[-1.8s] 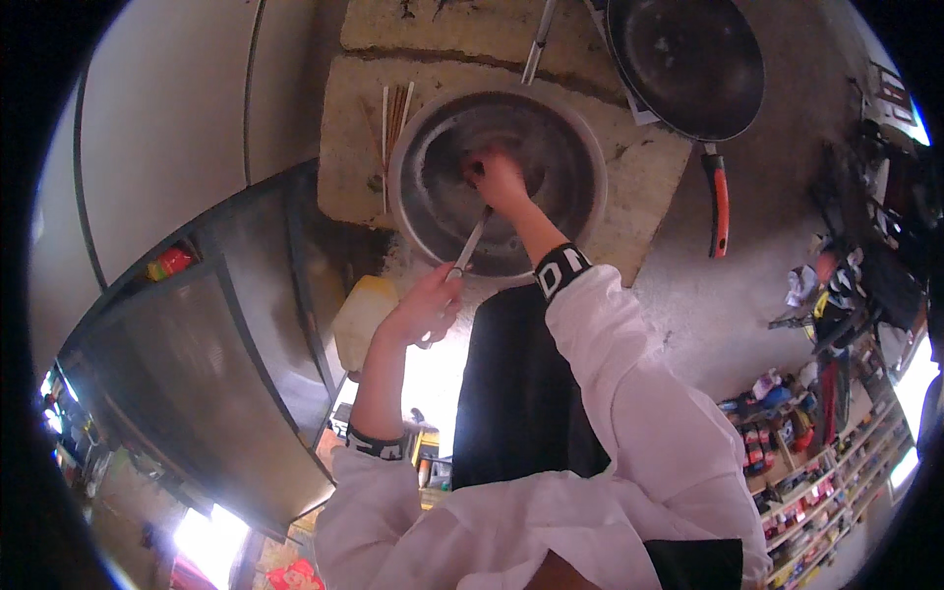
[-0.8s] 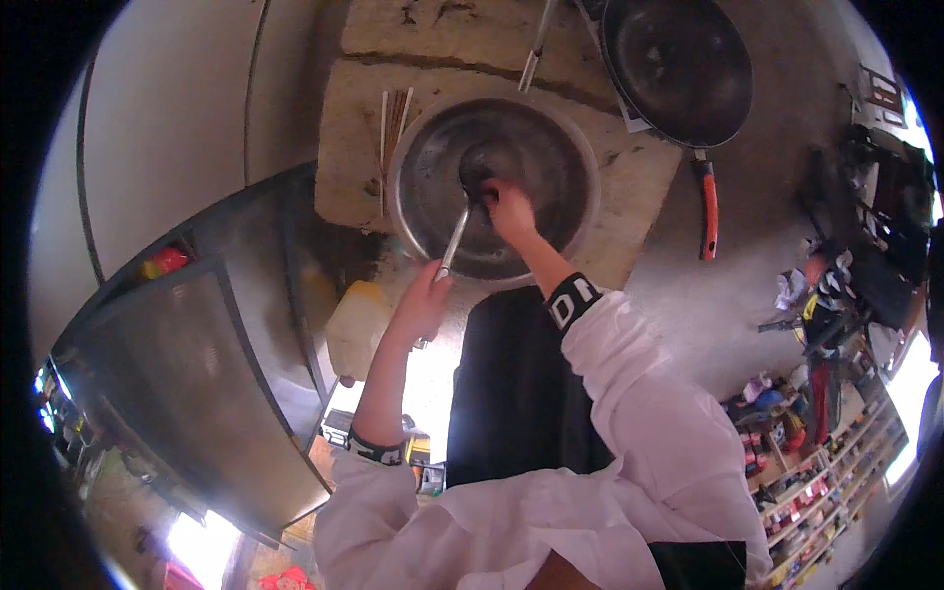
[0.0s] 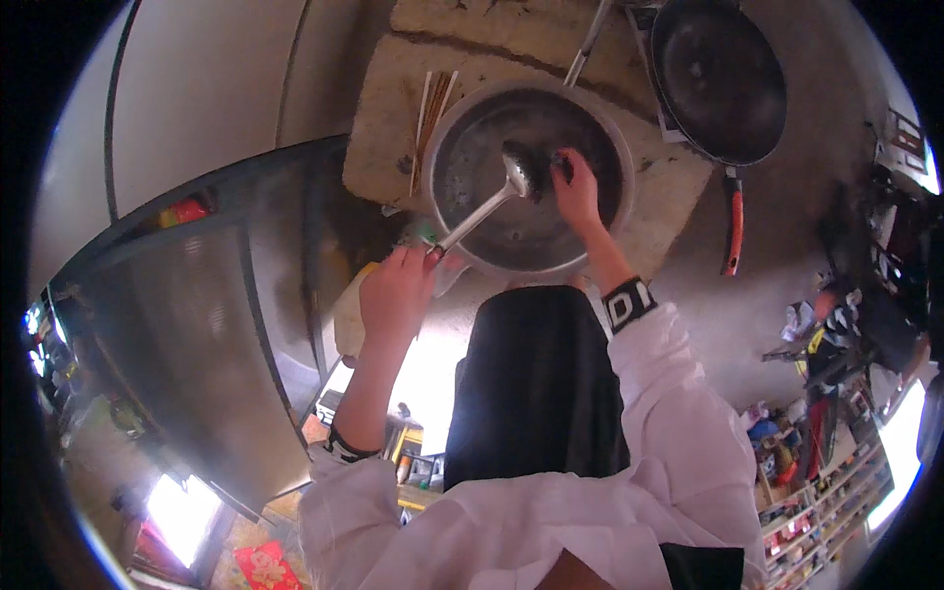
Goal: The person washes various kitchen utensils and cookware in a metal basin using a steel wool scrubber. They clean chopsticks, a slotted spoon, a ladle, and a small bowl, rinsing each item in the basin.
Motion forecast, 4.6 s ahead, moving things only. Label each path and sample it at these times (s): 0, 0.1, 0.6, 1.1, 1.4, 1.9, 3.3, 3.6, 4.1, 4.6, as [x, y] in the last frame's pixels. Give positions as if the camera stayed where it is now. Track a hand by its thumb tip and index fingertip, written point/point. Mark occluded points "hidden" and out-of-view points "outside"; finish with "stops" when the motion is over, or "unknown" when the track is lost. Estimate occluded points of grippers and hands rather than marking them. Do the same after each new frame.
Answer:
metal slotted spoon with red handle: [472, 221] [476, 216] [485, 216] [486, 231] [482, 240] [476, 239] [512, 233] stops
dark steel wool scrubber: [559, 165] [543, 181] [517, 196] [538, 165] [510, 191] [552, 151] [556, 170] [529, 172] [557, 143] [546, 179]
left hand: [431, 271]/[420, 255] [440, 261]/[425, 252] [447, 263]/[437, 249] [448, 290]/[436, 288] [450, 285]/[431, 295] [442, 301]/[427, 307] [488, 269]/[514, 286] [492, 263]/[513, 286] stops
right hand: [553, 174]/[554, 156] [543, 191]/[538, 171] [524, 214]/[513, 198] [544, 176]/[545, 160] [499, 219]/[500, 201] [549, 160]/[557, 148] [549, 176]/[560, 155] [527, 178]/[523, 162] [559, 155]/[554, 141] [545, 186]/[548, 174]

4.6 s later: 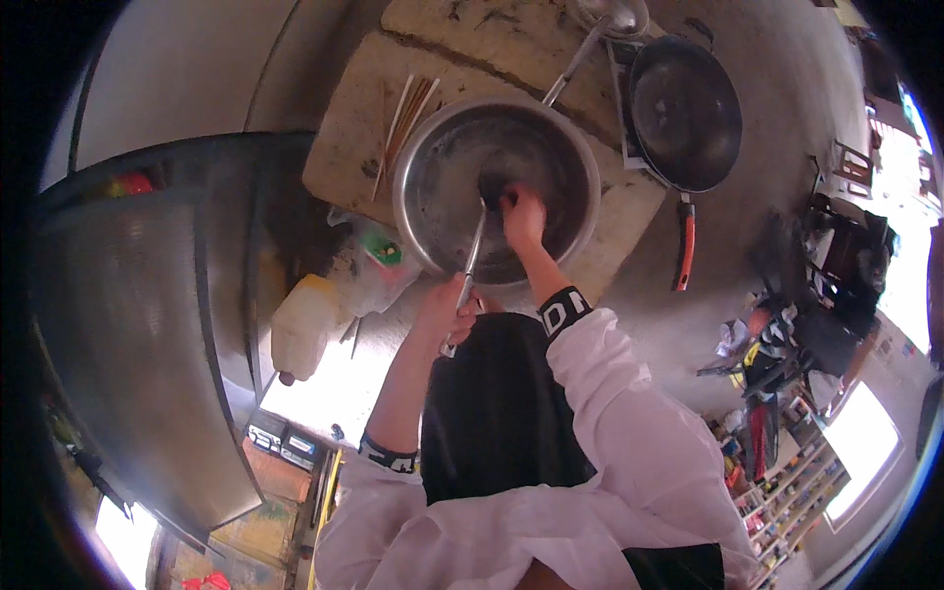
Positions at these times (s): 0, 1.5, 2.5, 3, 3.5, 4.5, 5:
metal slotted spoon with red handle: [476, 243] [613, 181] [595, 194] [612, 211] [723, 236] [419, 51] [401, 58]
dark steel wool scrubber: [504, 196] [509, 209] [506, 193] [538, 191] [514, 197] stops
left hand: [460, 274]/[472, 298] [454, 188]/[463, 188] [492, 180]/[491, 171] [549, 197]/[544, 183] [517, 214]/[499, 174] [390, 129]/[374, 135] [387, 117]/[372, 124]
right hand: [504, 203]/[508, 191] [605, 169]/[594, 174] [583, 180]/[578, 177] [601, 205]/[589, 205] [726, 219]/[702, 212] [500, 160]/[500, 148] [508, 207]/[507, 207]

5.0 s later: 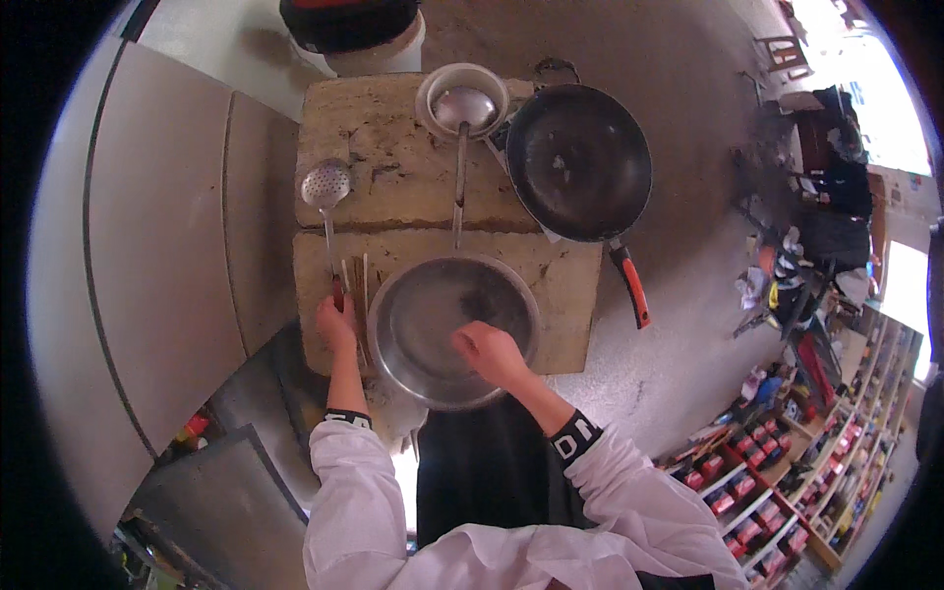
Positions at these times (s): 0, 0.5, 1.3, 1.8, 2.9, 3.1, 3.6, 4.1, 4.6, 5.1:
steel ladle: [462, 153] [455, 159] [411, 302] [426, 370] [416, 380] [420, 377] [431, 381] [422, 380] [427, 376] [436, 379]
dark steel wool scrubber: [475, 301] [475, 301] [473, 306] [447, 300] [458, 292] [470, 288] [432, 316] [478, 294] [458, 304] [430, 321]
left hand: [344, 292]/[336, 300] [449, 181]/[441, 175] [405, 332]/[409, 337] [426, 398]/[420, 398] [419, 396]/[414, 399] [419, 396]/[412, 401] [434, 389]/[420, 397] [423, 397]/[412, 402] [427, 394]/[417, 402] [433, 399]/[427, 402]
right hand: [461, 341]/[462, 338] [494, 342]/[495, 341] [474, 330]/[478, 306] [465, 309]/[456, 290] [463, 316]/[454, 293] [466, 307]/[456, 286] [439, 331]/[431, 321] [470, 301]/[472, 287] [460, 320]/[455, 297] [440, 339]/[433, 321]

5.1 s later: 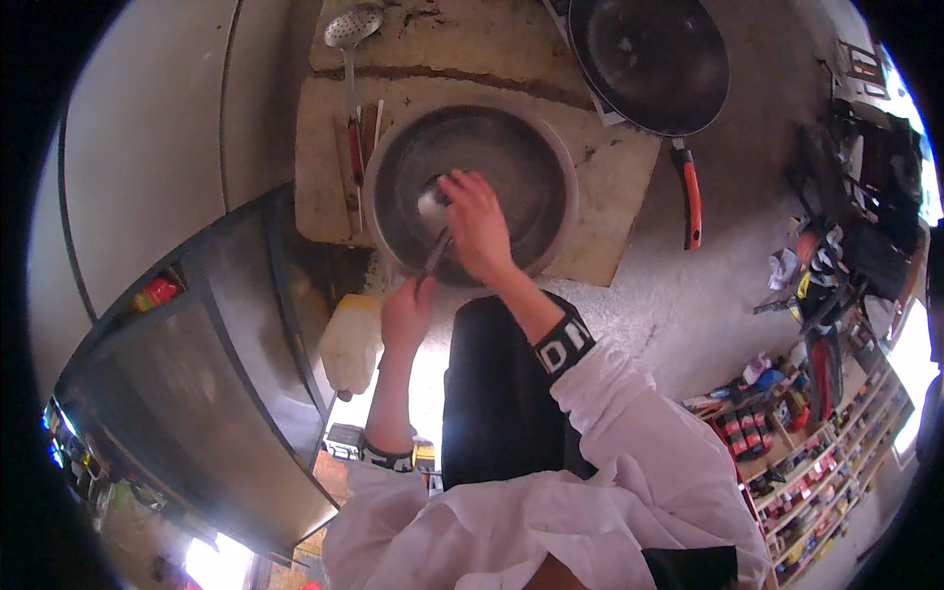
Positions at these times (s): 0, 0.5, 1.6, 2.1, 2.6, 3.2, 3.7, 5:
steel ladle: [437, 254] [431, 260] [425, 259] [451, 258] [459, 257] [450, 248] [451, 246] [438, 236]
dark steel wool scrubber: [444, 187] [491, 171] [471, 173] [465, 182] [476, 181] [464, 162] [474, 159] [453, 195]
left hand: [431, 280]/[423, 284] [426, 285]/[422, 299] [412, 260]/[432, 274] [450, 261]/[474, 259] [451, 279]/[454, 255] [447, 275]/[448, 247] [455, 281]/[449, 247] [395, 227]/[447, 251]
right hand: [452, 206]/[447, 183] [478, 173]/[487, 154] [468, 179]/[474, 157] [478, 186]/[474, 173] [474, 191]/[467, 175] [470, 174]/[462, 159] [484, 179]/[474, 161] [446, 201]/[444, 195]

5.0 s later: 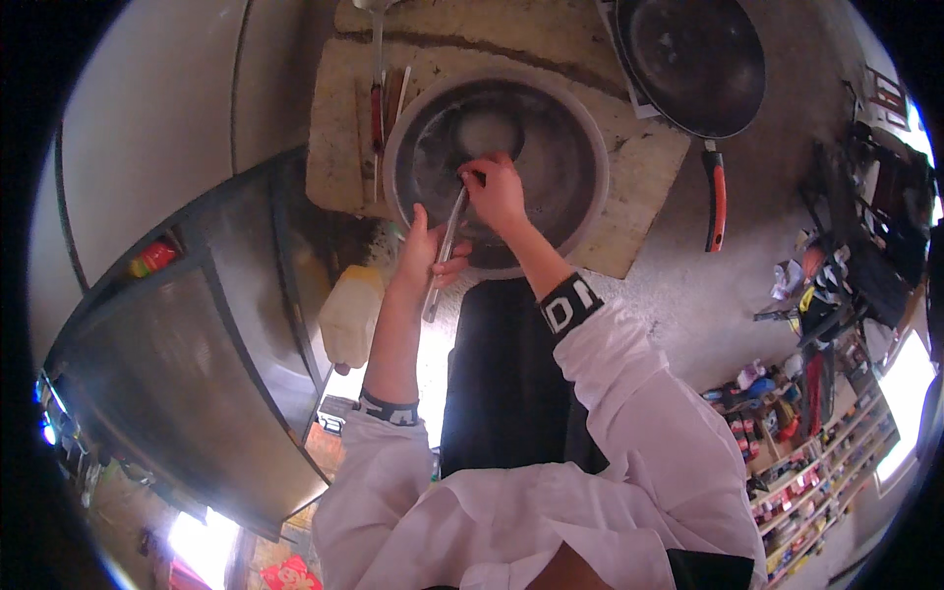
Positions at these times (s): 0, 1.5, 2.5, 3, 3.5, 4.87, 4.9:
steel ladle: [456, 215] [463, 222] [457, 217] [461, 219] [463, 231] stops
dark steel wool scrubber: [474, 174] [503, 144] [487, 150] [475, 138] [514, 151] [515, 161] [513, 161]
left hand: [411, 203]/[464, 232] [462, 242]/[476, 249] [448, 230]/[467, 244] [454, 238]/[464, 252] [460, 263]/[475, 273] [444, 277]/[452, 268] [445, 275]/[453, 265]
right hand: [466, 180]/[464, 173] [503, 167]/[501, 150] [476, 176]/[474, 163] [484, 148]/[472, 138] [506, 154]/[522, 155] [520, 158]/[508, 148] [520, 159]/[510, 148]

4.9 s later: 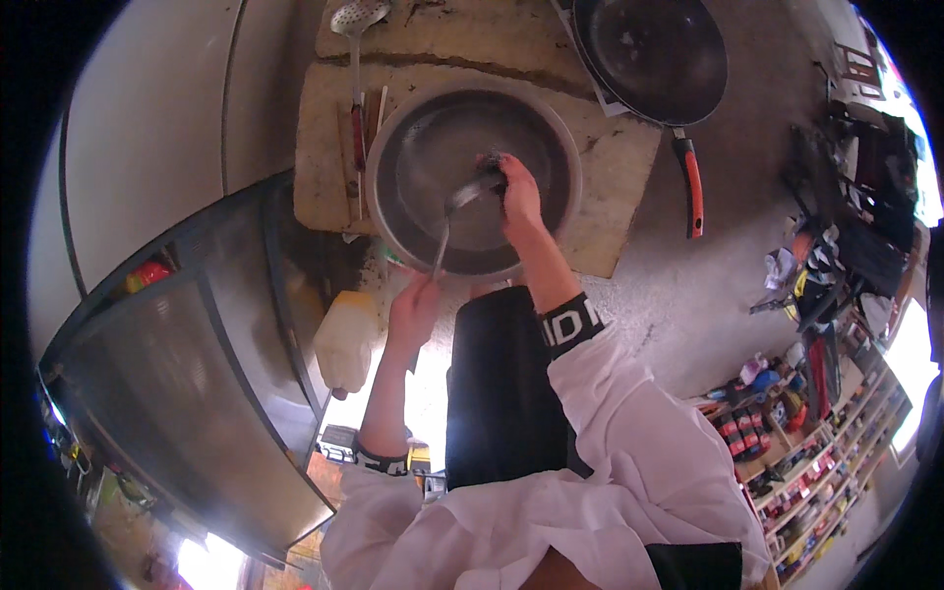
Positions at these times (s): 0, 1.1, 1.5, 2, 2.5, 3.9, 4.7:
steel ladle: [443, 245] [428, 248] [434, 240] [465, 205] [443, 150] [406, 166] [402, 176]
dark steel wool scrubber: [493, 168] [445, 181] [453, 164] [534, 166] hidden [449, 172] [485, 163]
left hand: [433, 284]/[441, 275] [415, 280]/[409, 262] [417, 274]/[414, 250] [448, 249]/[435, 232] [458, 159]/[455, 152] [394, 155]/[411, 150] [378, 174]/[388, 165]
right hand: [499, 165]/[488, 156] [450, 206]/[445, 185] [440, 173]/[443, 168] [541, 142]/[522, 144] [441, 126]/[432, 121] [449, 182]/[444, 165] [487, 185]/[487, 148]

